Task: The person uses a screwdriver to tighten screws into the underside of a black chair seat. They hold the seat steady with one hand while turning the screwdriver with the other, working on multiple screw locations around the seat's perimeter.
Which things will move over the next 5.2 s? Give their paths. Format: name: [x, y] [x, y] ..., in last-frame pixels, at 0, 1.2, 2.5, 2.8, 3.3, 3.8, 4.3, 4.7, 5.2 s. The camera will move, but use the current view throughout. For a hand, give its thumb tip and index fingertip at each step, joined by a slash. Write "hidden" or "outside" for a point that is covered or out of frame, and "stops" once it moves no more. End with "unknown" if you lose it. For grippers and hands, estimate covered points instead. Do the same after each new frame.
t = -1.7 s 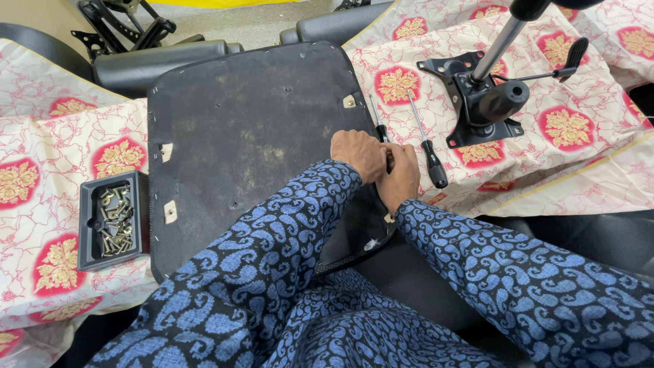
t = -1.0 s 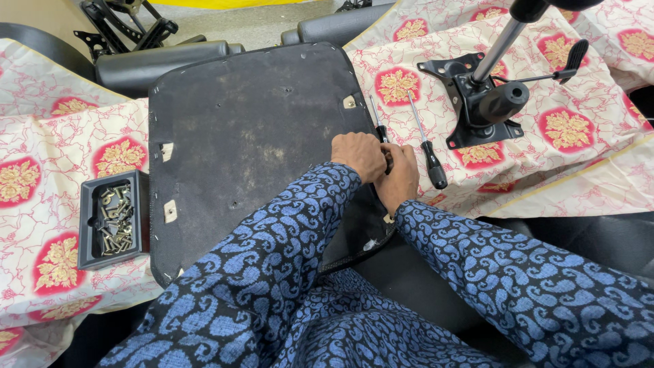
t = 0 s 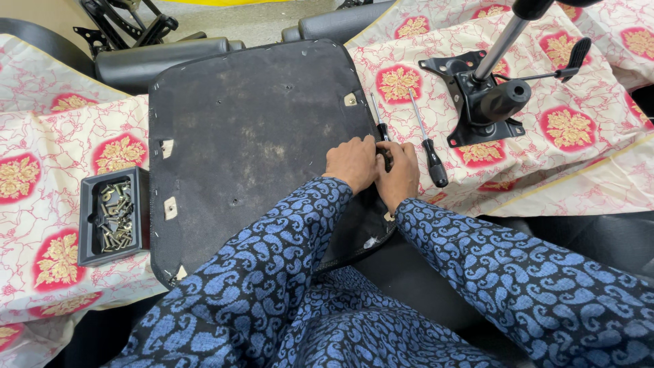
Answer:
short black-handled screwdriver: [381, 124] [381, 124] [381, 124] [381, 124] [381, 124] [384, 127] [388, 126] [376, 107] [333, 115]
left hand: [379, 159]/[367, 149] [302, 145]/[301, 146] [123, 180]/[112, 179] [259, 170]/[244, 155] [282, 176]/[263, 156] stops
right hand: [379, 157]/[380, 146] [360, 153]/[362, 165] [354, 156]/[359, 165] [362, 153]/[365, 158] [395, 154]/[406, 146] [394, 151]/[404, 154] [399, 140]/[410, 149] [407, 104]/[414, 113] [354, 96]/[374, 85]

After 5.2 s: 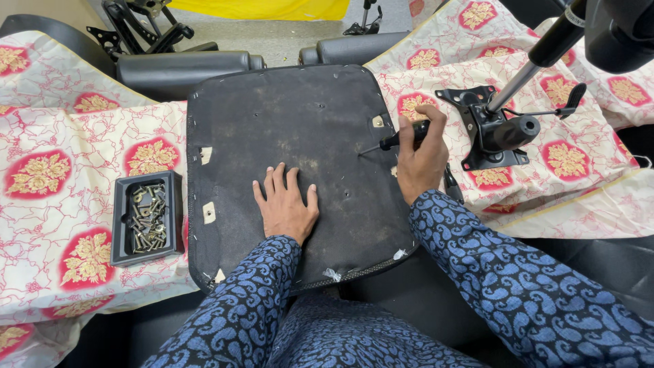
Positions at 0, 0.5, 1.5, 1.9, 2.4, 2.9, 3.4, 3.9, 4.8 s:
short black-handled screwdriver: [392, 140] [381, 139] [389, 121] [410, 98] [403, 97] [406, 84] [398, 75] stops
left hand: [312, 189]/[292, 170] [313, 189]/[293, 170] [307, 182]/[288, 161] stops
right hand: [402, 122]/[421, 114] [380, 128]/[403, 116] [377, 114]/[401, 89] [404, 93]/[431, 69] [399, 93]/[424, 71] [393, 79]/[415, 56] [389, 62]/[404, 41] [398, 62]/[408, 39] [404, 55]/[409, 34]

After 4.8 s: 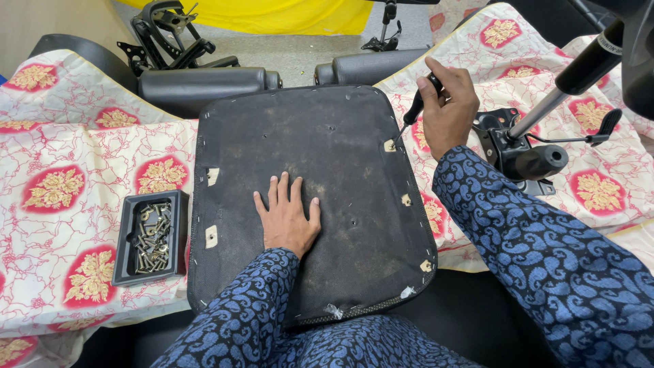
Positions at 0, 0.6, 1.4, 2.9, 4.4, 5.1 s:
right hand: [420, 81]/[427, 61] [425, 77]/[435, 56] [423, 71]/[429, 63] [424, 70]/[427, 57] [446, 77]/[443, 68] [436, 69]/[439, 59]

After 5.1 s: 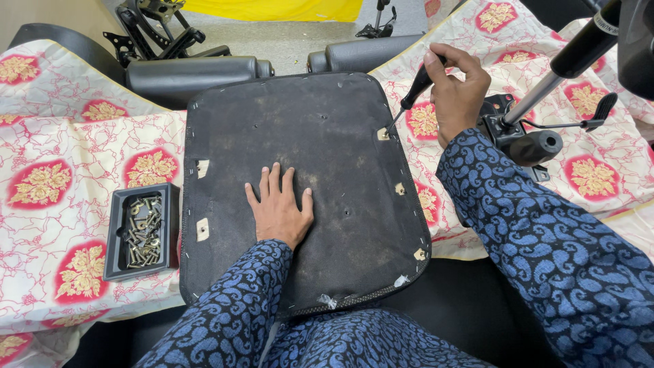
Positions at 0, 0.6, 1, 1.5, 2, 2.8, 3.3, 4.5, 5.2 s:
left hand: [307, 193]/[287, 169] [307, 193]/[287, 169] [306, 193]/[286, 169] [306, 193]/[286, 170] [306, 194]/[286, 170] [308, 194]/[288, 169] [307, 193]/[287, 169] [354, 177]/[344, 155] [384, 183]/[379, 165]

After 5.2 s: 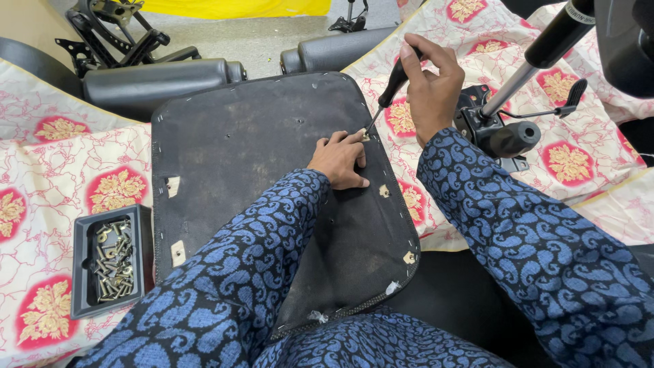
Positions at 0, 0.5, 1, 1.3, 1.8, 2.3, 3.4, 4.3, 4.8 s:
left hand: [364, 186]/[358, 167] [314, 190]/[292, 154] [294, 200]/[264, 167] unknown
right hand: [407, 51]/[407, 38] [404, 47]/[402, 34] [393, 53]/[388, 35] [384, 50]/[386, 38] [395, 47]/[398, 33] [397, 47]/[398, 34] [394, 50]/[396, 35] [399, 46]/[397, 43] [397, 49]/[393, 36]

